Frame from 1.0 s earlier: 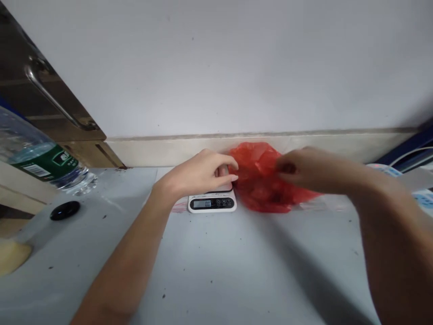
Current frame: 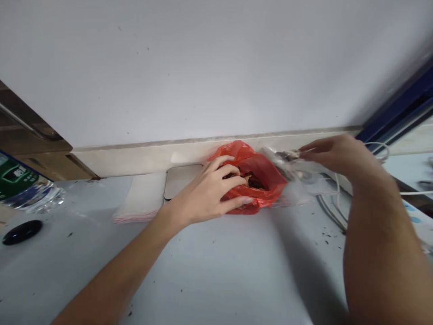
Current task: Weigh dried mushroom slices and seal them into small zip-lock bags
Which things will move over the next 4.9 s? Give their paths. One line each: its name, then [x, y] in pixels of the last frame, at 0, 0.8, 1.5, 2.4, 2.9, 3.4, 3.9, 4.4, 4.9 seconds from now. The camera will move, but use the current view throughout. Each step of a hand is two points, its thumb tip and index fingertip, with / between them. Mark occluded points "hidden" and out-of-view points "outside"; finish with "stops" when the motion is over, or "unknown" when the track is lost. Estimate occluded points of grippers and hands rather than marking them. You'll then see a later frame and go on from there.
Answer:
small clear zip-lock bag: [298, 170] [212, 155] [181, 179] [181, 180] [188, 169] [212, 156] [223, 135] [256, 120] [209, 142]
red plastic bag of dried mushrooms: [247, 179] [244, 189] [244, 189] [244, 189] [244, 189] [248, 185] [245, 183] stops
left hand: [252, 201]/[248, 191] [195, 153]/[197, 144] [178, 167]/[173, 174] [165, 172]/[166, 183] [168, 154]/[175, 158] [192, 139]/[188, 135] [204, 127]/[207, 120] [205, 138]/[204, 121] [192, 134]/[184, 126]
right hand: [302, 153]/[298, 157] [216, 154]/[224, 114] [177, 171]/[203, 173] [198, 167]/[202, 165] [200, 183]/[188, 147] [249, 173]/[270, 175] [246, 156]/[246, 146] [257, 156]/[260, 159] [221, 140]/[232, 137]

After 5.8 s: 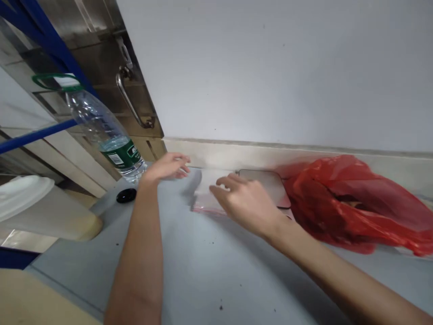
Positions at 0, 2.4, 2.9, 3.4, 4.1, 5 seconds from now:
small clear zip-lock bag: [211, 188] [263, 192] stops
small clear zip-lock bag: hidden outside [420, 157] [305, 169] [313, 190] [306, 178]
red plastic bag of dried mushrooms: [352, 206] [372, 205] [359, 211] stops
left hand: [195, 160]/[189, 163] [378, 203]/[341, 212] [408, 147]/[379, 147] [276, 144]/[262, 143] [327, 177]/[318, 188] [290, 160]/[294, 164]
right hand: [223, 192]/[216, 195] outside outside [358, 174]/[376, 188] [331, 178]/[334, 186] [338, 170]/[350, 170]

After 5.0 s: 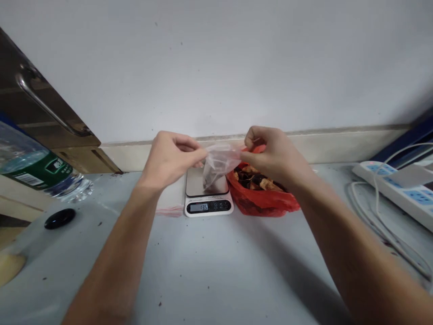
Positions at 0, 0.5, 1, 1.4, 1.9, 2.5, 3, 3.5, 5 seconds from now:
small clear zip-lock bag: [218, 168] [229, 145] [261, 139] [292, 124] [270, 132] [305, 122] [273, 124] [227, 148] [160, 196]
red plastic bag of dried mushrooms: [262, 187] [262, 187] [266, 184] [269, 181] stops
left hand: [203, 154]/[206, 158] [203, 130]/[205, 122] [241, 124]/[238, 131] [261, 115]/[262, 120] [253, 122]/[254, 127] [258, 151]/[262, 137] [237, 128]/[216, 110] [204, 131]/[195, 136] [184, 196]/[178, 170]
right hand: [241, 157]/[245, 156] [234, 168]/[228, 120] unknown

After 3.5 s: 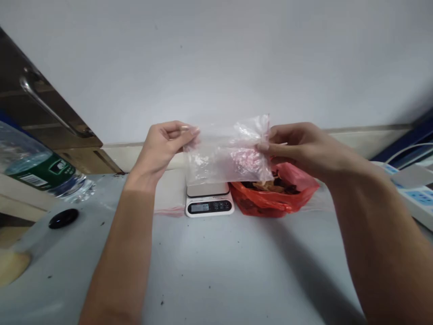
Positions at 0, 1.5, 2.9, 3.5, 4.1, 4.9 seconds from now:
small clear zip-lock bag: [228, 150] [157, 197] [177, 201] stops
small clear zip-lock bag: hidden hidden [362, 134] [245, 163] [218, 179] [215, 182]
left hand: [206, 133]/[197, 138] [185, 196]/[179, 170] [259, 136]/[253, 148] [234, 144]/[224, 136] [220, 172]/[208, 168] [207, 175]/[210, 183]
right hand: [249, 149]/[265, 157] [181, 223]/[170, 227] [352, 131]/[345, 107] [257, 160]/[258, 153] [232, 175]/[248, 179] [233, 175]/[247, 179]

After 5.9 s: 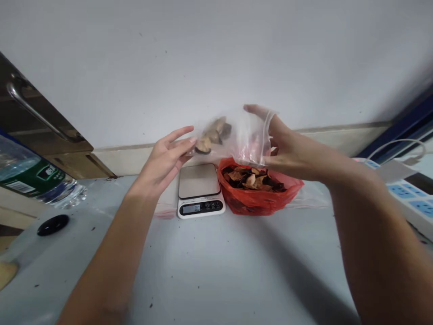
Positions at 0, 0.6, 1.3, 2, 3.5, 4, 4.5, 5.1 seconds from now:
small clear zip-lock bag: [231, 137] [241, 140] [236, 131] [155, 158] [155, 198] stops
small clear zip-lock bag: hidden hidden hidden hidden hidden hidden [341, 130] [226, 174]
red plastic bag of dried mushrooms: [258, 183] [258, 183] [258, 183] [258, 183] [258, 183] [262, 179] [263, 178] [250, 186]
left hand: [200, 138]/[197, 128] [223, 123]/[214, 112] [211, 116]/[208, 116] [143, 164]/[141, 167] [178, 177]/[179, 162] [249, 173]/[253, 169] [243, 161]/[247, 156] [208, 147]/[198, 149]
right hand: [240, 162]/[239, 111] [270, 152]/[269, 145] unknown

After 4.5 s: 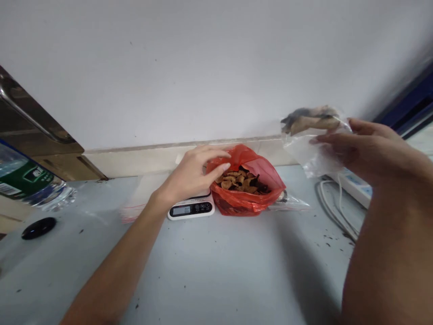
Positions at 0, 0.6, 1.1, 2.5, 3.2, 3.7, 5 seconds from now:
small clear zip-lock bag: [315, 137] [211, 178] [185, 179] [190, 192] [194, 193] [194, 192] [207, 155]
red plastic bag of dried mushrooms: [246, 181] [231, 189] stops
left hand: [228, 165]/[233, 160] [195, 152]/[186, 153] [176, 156]/[172, 150] [203, 184]/[195, 181] [203, 188]/[194, 181] [193, 189]/[194, 176] [175, 137]/[172, 133]
right hand: [310, 139]/[312, 136] [221, 177]/[229, 178] [195, 185]/[215, 186] [202, 182]/[209, 169] [201, 184]/[210, 169] [203, 182]/[209, 169] [203, 180]/[198, 133]

